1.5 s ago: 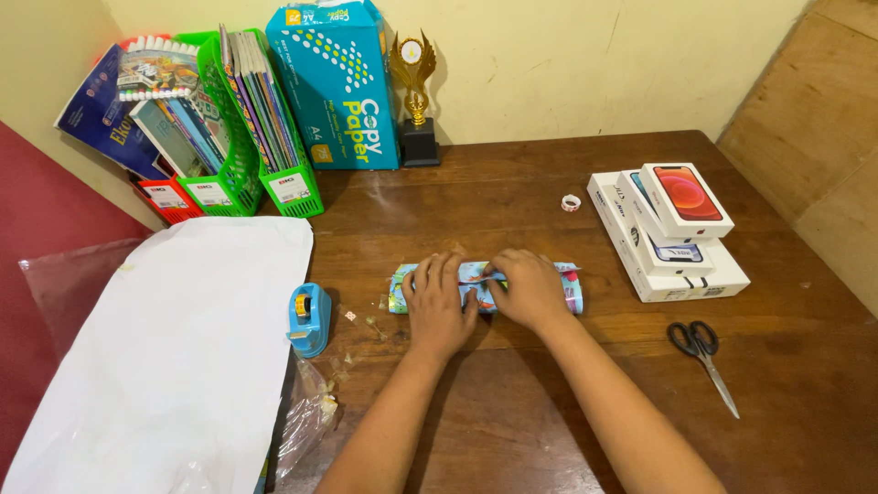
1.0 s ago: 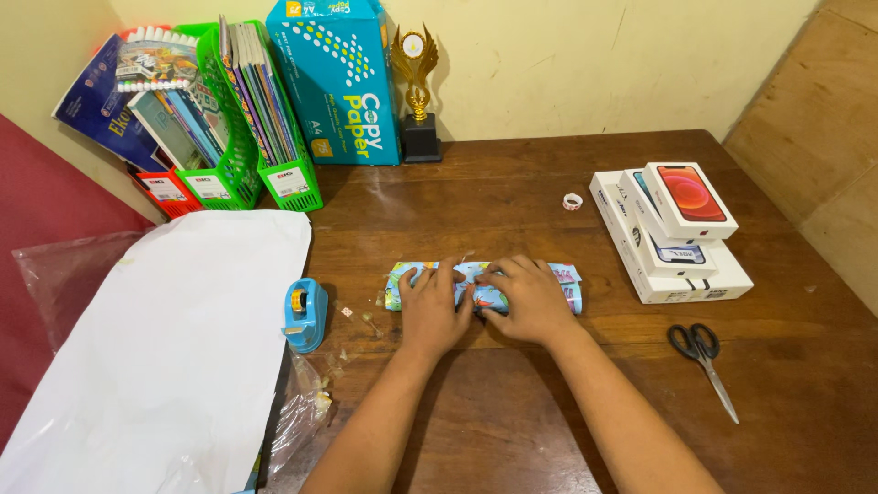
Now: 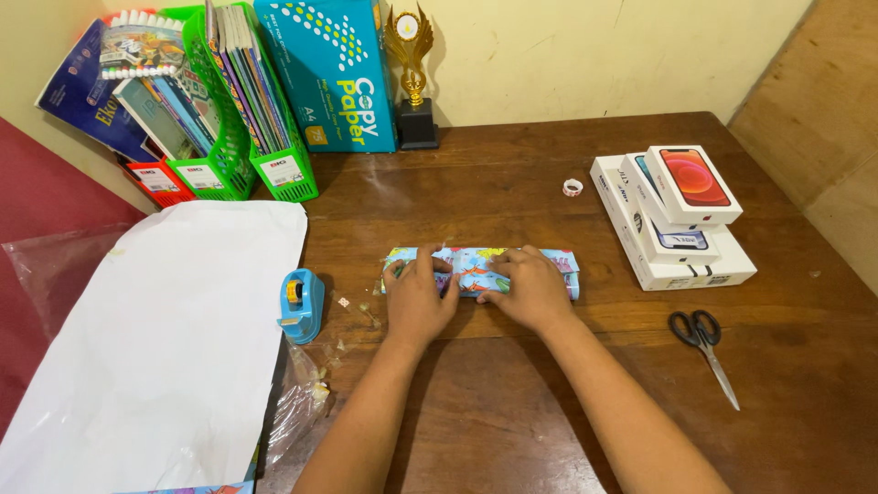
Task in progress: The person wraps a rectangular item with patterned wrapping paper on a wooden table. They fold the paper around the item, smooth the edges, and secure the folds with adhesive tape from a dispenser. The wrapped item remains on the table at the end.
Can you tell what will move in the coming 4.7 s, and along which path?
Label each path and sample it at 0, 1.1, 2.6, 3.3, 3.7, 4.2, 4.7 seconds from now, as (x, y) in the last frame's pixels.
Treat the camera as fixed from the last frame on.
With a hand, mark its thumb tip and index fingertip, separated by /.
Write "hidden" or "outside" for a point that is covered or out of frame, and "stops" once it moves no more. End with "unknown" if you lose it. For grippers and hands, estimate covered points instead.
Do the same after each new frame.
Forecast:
left hand: (456, 277)/(439, 247) (462, 271)/(461, 268) (460, 283)/(433, 268) (459, 287)/(433, 268) (456, 282)/(437, 260) (459, 272)/(444, 259) (459, 280)/(446, 269)
right hand: (481, 300)/(489, 267) (475, 295)/(479, 265) (466, 311)/(471, 281) (464, 312)/(467, 271) (466, 306)/(474, 275) (467, 310)/(485, 282) (466, 307)/(485, 279)

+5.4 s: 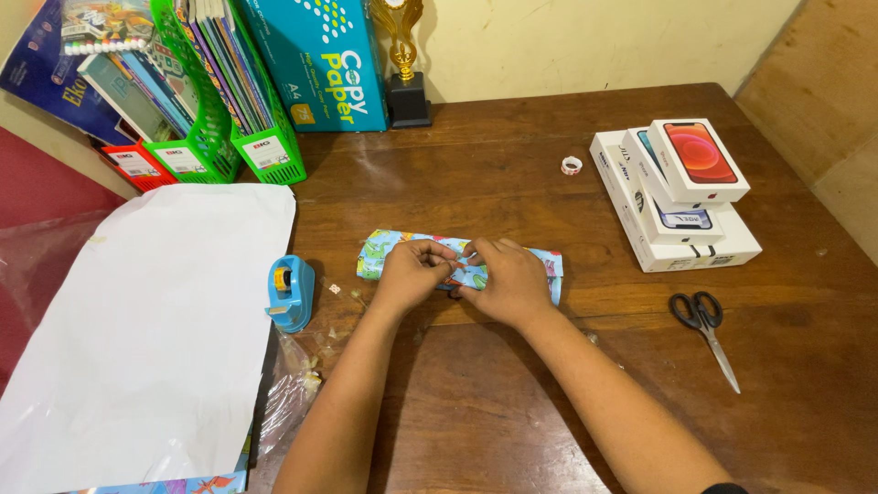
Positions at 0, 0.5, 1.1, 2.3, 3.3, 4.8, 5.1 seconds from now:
package in blue patterned wrapping paper: (460, 268) (460, 267) (460, 268) (460, 267) (460, 267) (470, 250) (469, 247)
left hand: (450, 265)/(452, 258) (451, 266)/(441, 260) (448, 267)/(438, 258) (446, 269)/(424, 263) (446, 280)/(422, 286) (443, 277)/(430, 247) (441, 276)/(426, 248)
right hand: (458, 291)/(470, 257) (461, 294)/(459, 252) (460, 292)/(455, 257) (457, 285)/(452, 258) (455, 287)/(450, 263) (483, 278)/(488, 233) (485, 272)/(487, 230)

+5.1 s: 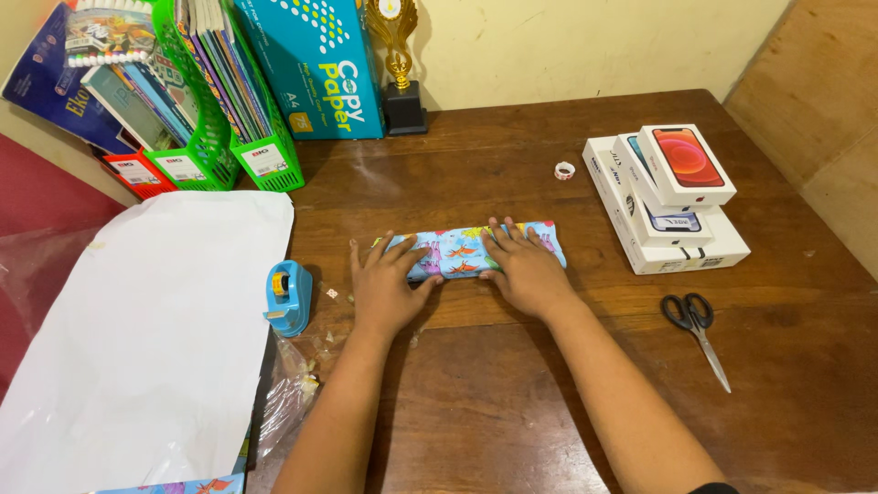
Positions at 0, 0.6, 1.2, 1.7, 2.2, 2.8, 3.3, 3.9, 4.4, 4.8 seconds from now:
package in blue patterned wrapping paper: (466, 251) (467, 249) (468, 249) (470, 249) (475, 251) (484, 260) stops
left hand: (439, 280)/(424, 252) (430, 267)/(428, 256) (407, 255)/(395, 240) (413, 266)/(408, 256) (408, 258)/(411, 245) (426, 271)/(412, 266) (421, 271)/(413, 272) (426, 275)/(411, 277) stops
right hand: (482, 275)/(484, 234) (484, 273)/(485, 236) (487, 272)/(469, 247) (477, 276)/(465, 244) (436, 297)/(421, 261) (439, 298)/(434, 260) (440, 298)/(432, 266) (443, 299)/(442, 269) (442, 297)/(435, 269) (441, 296)/(435, 270)

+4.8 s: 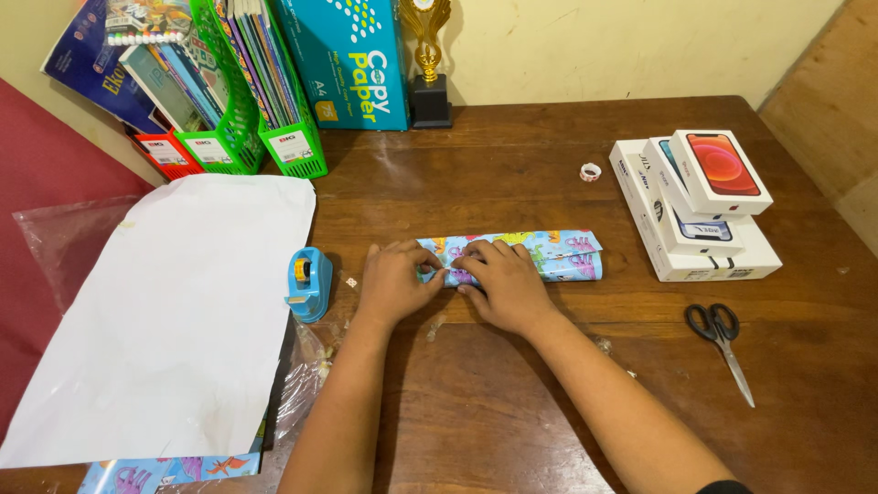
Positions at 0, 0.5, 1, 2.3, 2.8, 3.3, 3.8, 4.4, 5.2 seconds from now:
left hand: (444, 274)/(434, 270) (442, 277)/(438, 268) (445, 271)/(438, 269) (430, 263)/(430, 252) (429, 266)/(431, 258) (440, 274)/(432, 265) (440, 274)/(436, 273) (429, 269)/(433, 263) (439, 273)/(430, 274)

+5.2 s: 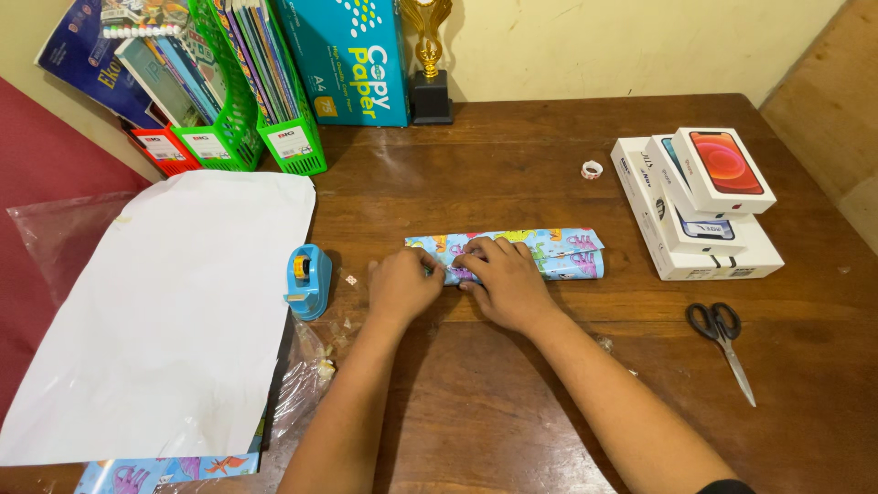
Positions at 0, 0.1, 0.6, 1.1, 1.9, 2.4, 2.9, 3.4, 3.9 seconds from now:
left hand: (439, 270)/(431, 271) (439, 270)/(433, 271) (441, 273)/(437, 272) (427, 264)/(434, 250) (435, 267)/(430, 267) (439, 265)/(433, 266) (440, 274)/(430, 273) (443, 273)/(435, 272) (437, 263)/(430, 266)

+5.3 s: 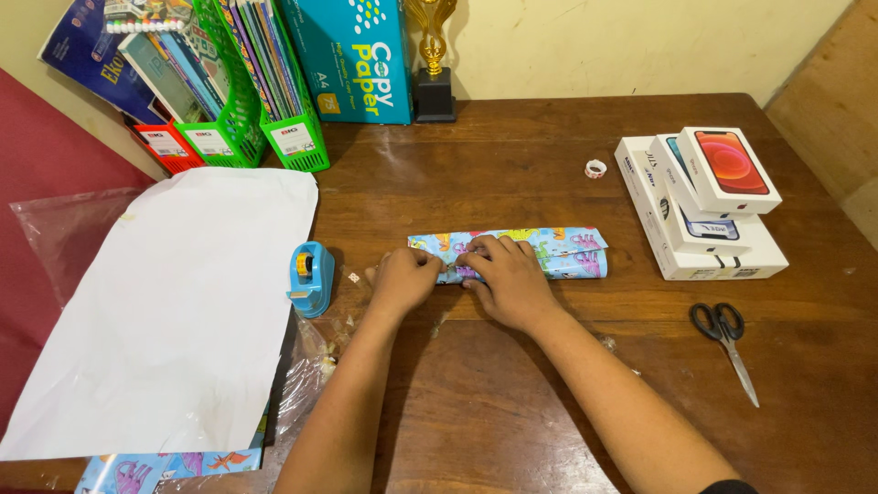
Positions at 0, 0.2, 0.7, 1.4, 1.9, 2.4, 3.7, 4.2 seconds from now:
package in blue patterned wrapping paper: (508, 255) (508, 255) (508, 254) (486, 244) (478, 243) (481, 244) (468, 247) (468, 247)
left hand: (438, 263)/(437, 269) (440, 262)/(440, 268) (460, 262)/(457, 248) (446, 263)/(449, 249) (467, 278)/(485, 246) (468, 276)/(485, 249) (279, 282)/(276, 287) (293, 280)/(298, 288)
right hand: (468, 285)/(461, 262) (468, 286)/(461, 261) (474, 284)/(472, 270) (506, 269)/(512, 235) (501, 271)/(506, 242) (502, 267)/(505, 242) (299, 307)/(304, 266) (297, 307)/(295, 275)

